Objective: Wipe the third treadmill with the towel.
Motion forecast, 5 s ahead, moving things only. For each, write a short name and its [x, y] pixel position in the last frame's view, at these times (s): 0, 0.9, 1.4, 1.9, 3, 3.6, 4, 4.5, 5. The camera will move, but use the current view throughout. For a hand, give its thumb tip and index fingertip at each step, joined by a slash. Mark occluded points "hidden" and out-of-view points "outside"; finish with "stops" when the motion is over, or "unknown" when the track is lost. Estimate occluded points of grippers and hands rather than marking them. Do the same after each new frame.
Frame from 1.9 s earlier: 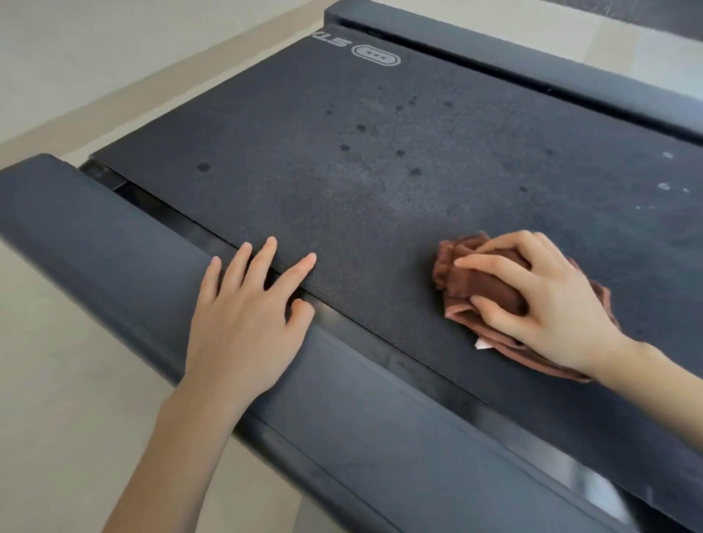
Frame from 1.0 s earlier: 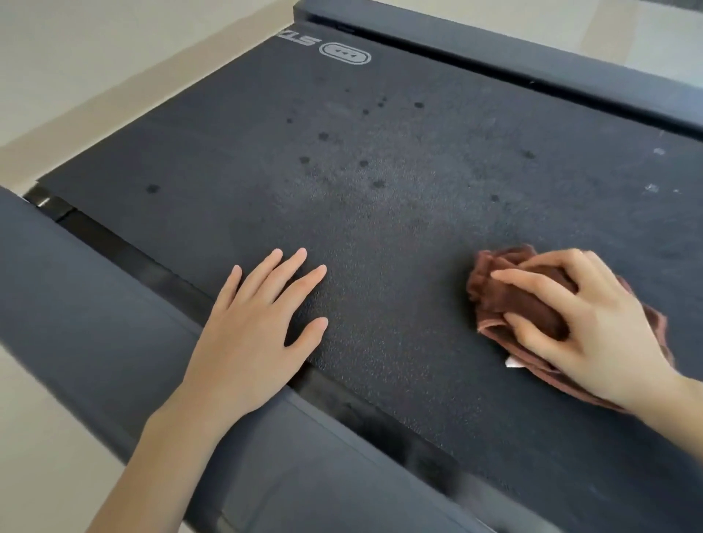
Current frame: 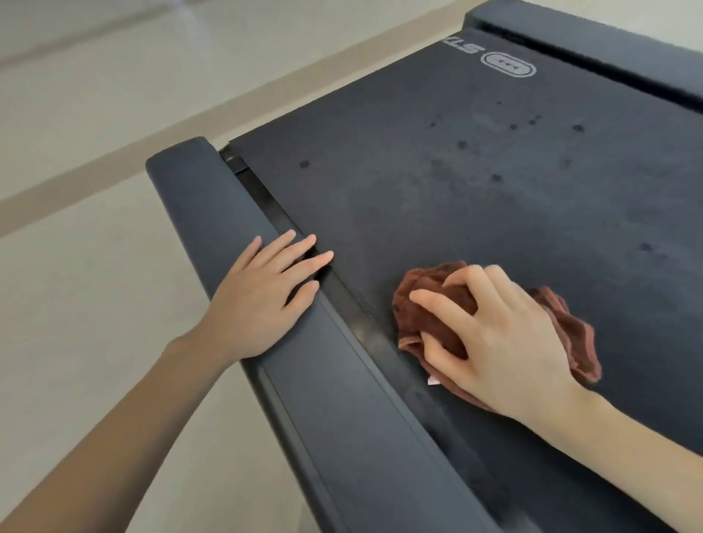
brown towel: [489, 332] [383, 255] [374, 273] [295, 164] [312, 169] [409, 224] [316, 148] [276, 143] [312, 206]
left hand: [312, 276]/[331, 248] [249, 186]/[267, 167] [242, 192]/[263, 172] [237, 187]/[235, 156] [260, 169]/[251, 124] [256, 171]/[274, 151] [236, 150]/[252, 137] [218, 150]/[243, 133] [220, 163]/[252, 145]
right hand: [428, 328]/[426, 296] [343, 252]/[358, 224] [341, 255]/[365, 229] [264, 157]/[270, 137] [274, 160]/[281, 146] [374, 228]/[374, 204] [281, 140]/[287, 126] [257, 134]/[270, 123] [298, 198]/[315, 180]

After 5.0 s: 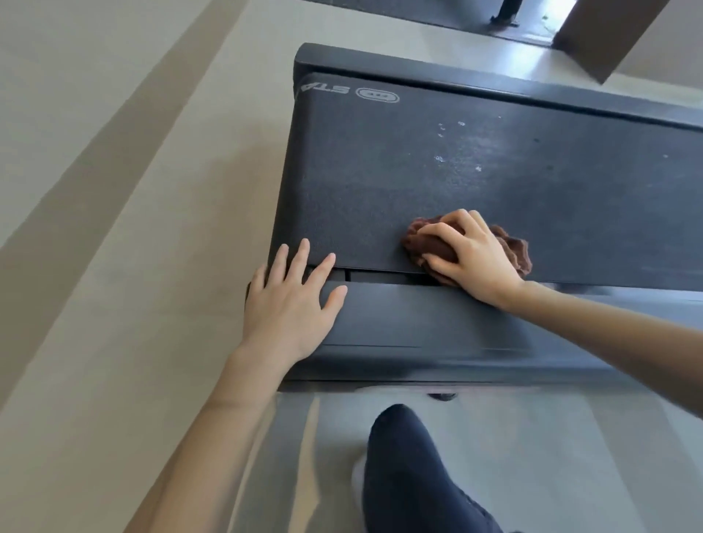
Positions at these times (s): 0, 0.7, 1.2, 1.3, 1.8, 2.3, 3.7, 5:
brown towel: [461, 251] [388, 144] [400, 202] [387, 177] [366, 135] [354, 175] [334, 166] [332, 85]
left hand: [340, 283]/[332, 246] [321, 227]/[320, 196] [315, 201]/[322, 182] [311, 192]/[323, 183] [306, 190]/[323, 181] [299, 150]/[312, 145] [289, 117]/[309, 106] [324, 71]/[343, 77]
right hand: [425, 257]/[424, 234] [359, 143]/[358, 125] [370, 215]/[360, 193] [356, 184]/[350, 165] [334, 136]/[337, 119] [324, 171]/[338, 157] [295, 166]/[307, 158] [309, 74]/[328, 71]

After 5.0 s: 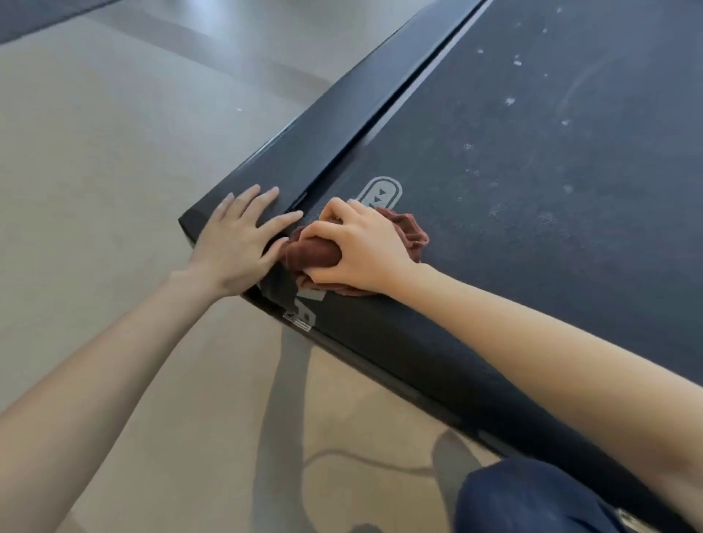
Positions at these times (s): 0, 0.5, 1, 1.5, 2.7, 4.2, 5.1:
brown towel: [349, 253] [483, 352] [521, 237] [548, 153] [438, 184] [331, 268] [400, 162]
left hand: [287, 237]/[295, 214] [309, 259]/[325, 232] [386, 254]/[396, 222] [423, 228]/[428, 204] [344, 171]/[371, 154] [322, 170]/[335, 144] [323, 177]/[342, 154]
right hand: [303, 270]/[304, 235] [472, 370]/[473, 315] [495, 227]/[501, 202] [517, 134]/[530, 121] [405, 172]/[424, 159] [295, 262]/[316, 240] [371, 143]/[393, 131]

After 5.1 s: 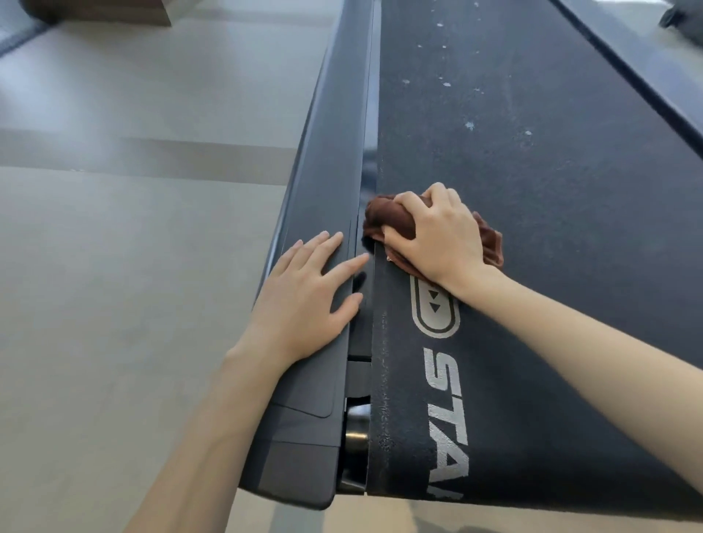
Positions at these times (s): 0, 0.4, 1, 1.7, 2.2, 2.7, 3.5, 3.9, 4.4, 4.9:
brown towel: [426, 235] [467, 302] [494, 322] [432, 272] hidden hidden hidden hidden hidden hidden
left hand: [356, 292]/[361, 253] [361, 290]/[371, 259] [358, 296]/[374, 270] [244, 305]/[268, 259] unknown
right hand: [385, 225]/[400, 202] [422, 305]/[424, 276] [446, 338]/[440, 303] [349, 257]/[358, 228] unknown

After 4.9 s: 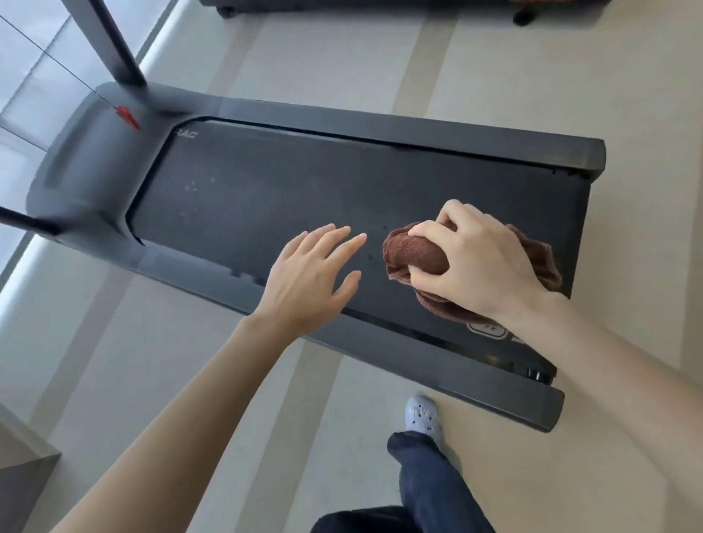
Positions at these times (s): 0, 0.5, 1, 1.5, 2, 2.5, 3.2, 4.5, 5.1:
brown towel: [464, 268] [382, 264] [346, 279] [379, 261] [394, 234] [364, 257] [337, 271] [311, 279] [332, 239]
left hand: [354, 269]/[358, 231] [326, 270]/[330, 250] [304, 260]/[314, 244] [343, 250]/[352, 234] [345, 250]/[354, 233] [314, 236]/[324, 220] [312, 237]/[324, 220] [317, 232]/[324, 220] [315, 228]/[322, 216]
right hand: [410, 264]/[417, 234] [354, 252]/[360, 239] [328, 271]/[338, 260] [367, 248]/[377, 240] [381, 222]/[392, 215] [354, 253]/[359, 239] [326, 269]/[330, 255] [301, 285]/[297, 269] [320, 234]/[318, 226]

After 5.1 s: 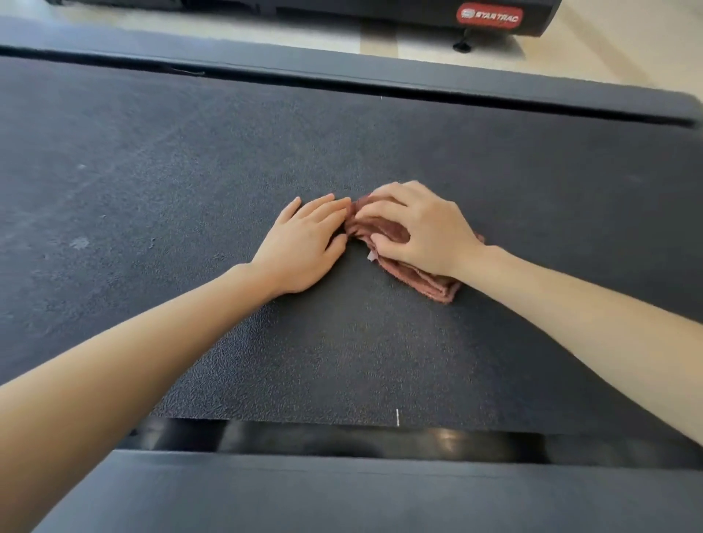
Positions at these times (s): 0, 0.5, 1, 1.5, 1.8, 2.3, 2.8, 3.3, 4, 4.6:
brown towel: [409, 244] [399, 348] [410, 223] [388, 190] [295, 208] [399, 184] [251, 247] [342, 225] [417, 299] [294, 289]
left hand: [341, 231]/[352, 203] [301, 245]/[310, 211] [298, 248]/[307, 212] [258, 294]/[270, 251] [254, 311]/[264, 263] [193, 343]/[227, 303] [2, 358]/[45, 301] [17, 344]/[59, 278] [4, 338]/[77, 272] [14, 339]/[77, 276]
right hand: [372, 237]/[360, 217] [356, 356]/[341, 341] [362, 210]/[367, 187] [344, 175]/[345, 153] [247, 196]/[244, 177] [359, 163]/[369, 138] [185, 237]/[184, 207] [302, 196]/[311, 172] [387, 254]/[404, 232] [267, 269]/[263, 241]

